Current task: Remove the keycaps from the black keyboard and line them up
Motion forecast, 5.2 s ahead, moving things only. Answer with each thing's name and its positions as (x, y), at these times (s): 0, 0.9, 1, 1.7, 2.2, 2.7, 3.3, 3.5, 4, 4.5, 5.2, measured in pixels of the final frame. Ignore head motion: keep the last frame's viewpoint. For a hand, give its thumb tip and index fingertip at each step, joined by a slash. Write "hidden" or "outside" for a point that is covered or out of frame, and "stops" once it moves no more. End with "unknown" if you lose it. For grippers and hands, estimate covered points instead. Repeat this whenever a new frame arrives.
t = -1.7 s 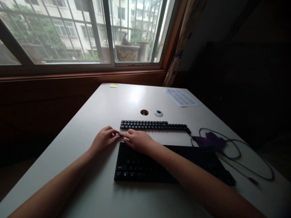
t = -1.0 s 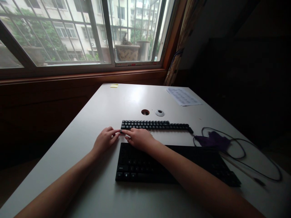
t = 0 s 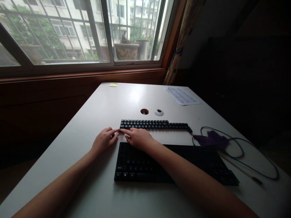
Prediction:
wire keycap puller: (128, 137) (128, 138) (128, 138) (134, 130) (150, 137) (138, 151) (138, 153) (139, 150) (140, 150) (139, 149) (136, 151)
small black keycap: hidden hidden hidden hidden hidden hidden hidden (129, 162) (128, 158) (128, 155) (127, 157)
left hand: (118, 134)/(120, 130) (118, 134)/(120, 130) (118, 134)/(120, 130) (116, 133)/(119, 131) (117, 135)/(120, 135) (122, 152)/(124, 154) (122, 154)/(123, 156) (122, 154)/(123, 156) (123, 157)/(126, 154) (122, 158)/(129, 154) (124, 159)/(129, 160)
right hand: (127, 137)/(122, 129) (127, 137)/(122, 129) (127, 137)/(122, 129) (132, 130)/(129, 124) (150, 126)/(146, 133) (133, 152)/(136, 153) (133, 157)/(135, 155) (135, 151)/(139, 152) (137, 151)/(139, 150) (136, 152)/(137, 150) (136, 147)/(138, 150)

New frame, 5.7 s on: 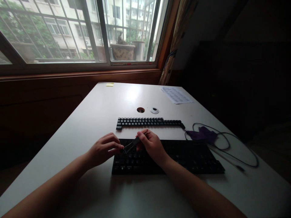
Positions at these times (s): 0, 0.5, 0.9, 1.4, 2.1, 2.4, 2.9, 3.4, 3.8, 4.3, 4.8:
wire keycap puller: (134, 143) (136, 142) (136, 141) (136, 142) (137, 143) (137, 143) (139, 140) (150, 136) (149, 137) (146, 137) (144, 142)
small black keycap: (122, 150) (120, 143) (119, 142) (120, 141) (120, 139) stops
left hand: (120, 150)/(123, 149) (119, 145)/(122, 142) (119, 145)/(121, 142) (119, 142)/(121, 140) (120, 140)/(122, 138) (120, 140)/(122, 137) (119, 138)/(122, 135) (118, 138)/(120, 134) (118, 137)/(120, 134) (119, 138)/(120, 135) (119, 138)/(120, 137)
right hand: (139, 133)/(139, 138) (140, 132)/(140, 137) (140, 132)/(139, 137) (139, 132)/(138, 138) (140, 132)/(139, 139) (141, 132)/(140, 139) (146, 130)/(142, 136) (152, 132)/(147, 137) (149, 134)/(144, 139) (145, 135)/(142, 140) (142, 141)/(141, 145)

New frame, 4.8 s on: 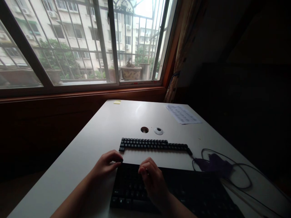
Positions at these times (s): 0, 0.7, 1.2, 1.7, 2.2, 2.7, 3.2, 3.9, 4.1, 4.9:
wire keycap puller: (145, 173) (143, 174) (140, 171) hidden hidden hidden hidden hidden (140, 160) (132, 153)
small black keycap: (121, 161) (122, 162) (122, 163) (126, 171) (127, 175) (128, 176) (127, 176) (127, 172) (134, 160) (130, 152)
left hand: (121, 163)/(122, 161) (121, 163)/(123, 162) (121, 165)/(123, 162) (124, 173)/(124, 170) (125, 178)/(126, 174) (126, 179)/(126, 175) (125, 178)/(125, 173) (124, 172)/(125, 171) (122, 163)/(124, 165) (116, 155)/(117, 150)
right hand: (143, 170)/(141, 176) (141, 170)/(141, 176) (139, 168)/(137, 171) (135, 172)/(132, 168) (133, 173)/(131, 172) (132, 175)/(131, 175) (130, 180)/(128, 174) (131, 174)/(130, 173) (137, 160)/(135, 158) (131, 154)/(130, 152)

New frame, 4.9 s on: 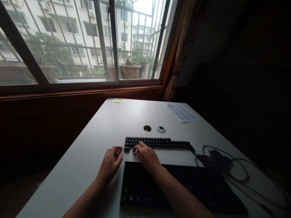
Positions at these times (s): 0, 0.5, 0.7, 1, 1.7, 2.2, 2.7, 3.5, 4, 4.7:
wire keycap puller: (137, 152) (139, 157) (138, 159) (136, 158) stops
left hand: (121, 154)/(122, 149) (122, 155)/(123, 150) (122, 155)/(123, 149) (122, 156)/(123, 149) (123, 156)/(124, 150) (123, 157)/(125, 149) (123, 157)/(128, 150) (125, 158)/(128, 148) stops

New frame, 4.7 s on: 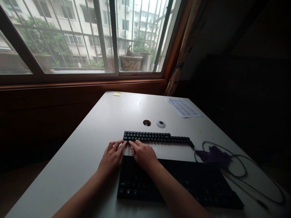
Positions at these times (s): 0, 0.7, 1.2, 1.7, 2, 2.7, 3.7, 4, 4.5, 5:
wire keycap puller: (133, 152) (132, 152) (133, 152) (134, 151) (136, 149) (164, 150) (147, 176) (140, 173) (149, 170) (146, 171)
small black keycap: hidden hidden hidden hidden hidden hidden hidden hidden (141, 180) (135, 173)
left hand: (123, 152)/(127, 142) (123, 152)/(127, 142) (123, 152)/(127, 141) (120, 149)/(124, 141) (116, 146)/(119, 144) (117, 148)/(119, 145) (123, 156)/(125, 156) (124, 157)/(125, 157) (124, 157)/(125, 157) (134, 174)/(134, 169)
right hand: (132, 149)/(129, 142) (132, 149)/(130, 142) (132, 149)/(130, 141) (133, 149)/(131, 140) (135, 146)/(132, 142) (159, 146)/(158, 150) (141, 171)/(144, 175) (134, 171)/(139, 176) (146, 162)/(148, 169) (148, 165)/(148, 169)

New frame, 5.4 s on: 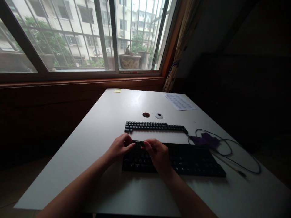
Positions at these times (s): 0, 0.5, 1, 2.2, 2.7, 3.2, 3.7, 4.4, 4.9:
wire keycap puller: (143, 144) (143, 145) (140, 148) (144, 145) (144, 145) (146, 143) (148, 143) (140, 132) (138, 134)
small black keycap: (133, 143) (134, 143) (134, 143) (133, 145) (135, 148) (134, 142) (132, 139) (136, 131) (136, 133)
left hand: (134, 144)/(131, 144) (134, 144)/(131, 145) (133, 143)/(130, 145) (133, 147)/(132, 147) (135, 149)/(133, 150) (134, 143)/(131, 144) (131, 141)/(128, 142) (126, 132)/(127, 133) (122, 131)/(122, 129)
right hand: (145, 144)/(144, 145) (143, 146)/(142, 146) (139, 149)/(138, 149) (147, 141)/(146, 147) (148, 140)/(147, 145) (154, 141)/(148, 145) (147, 143)/(142, 140) (137, 133)/(135, 131) (137, 134)/(136, 133)

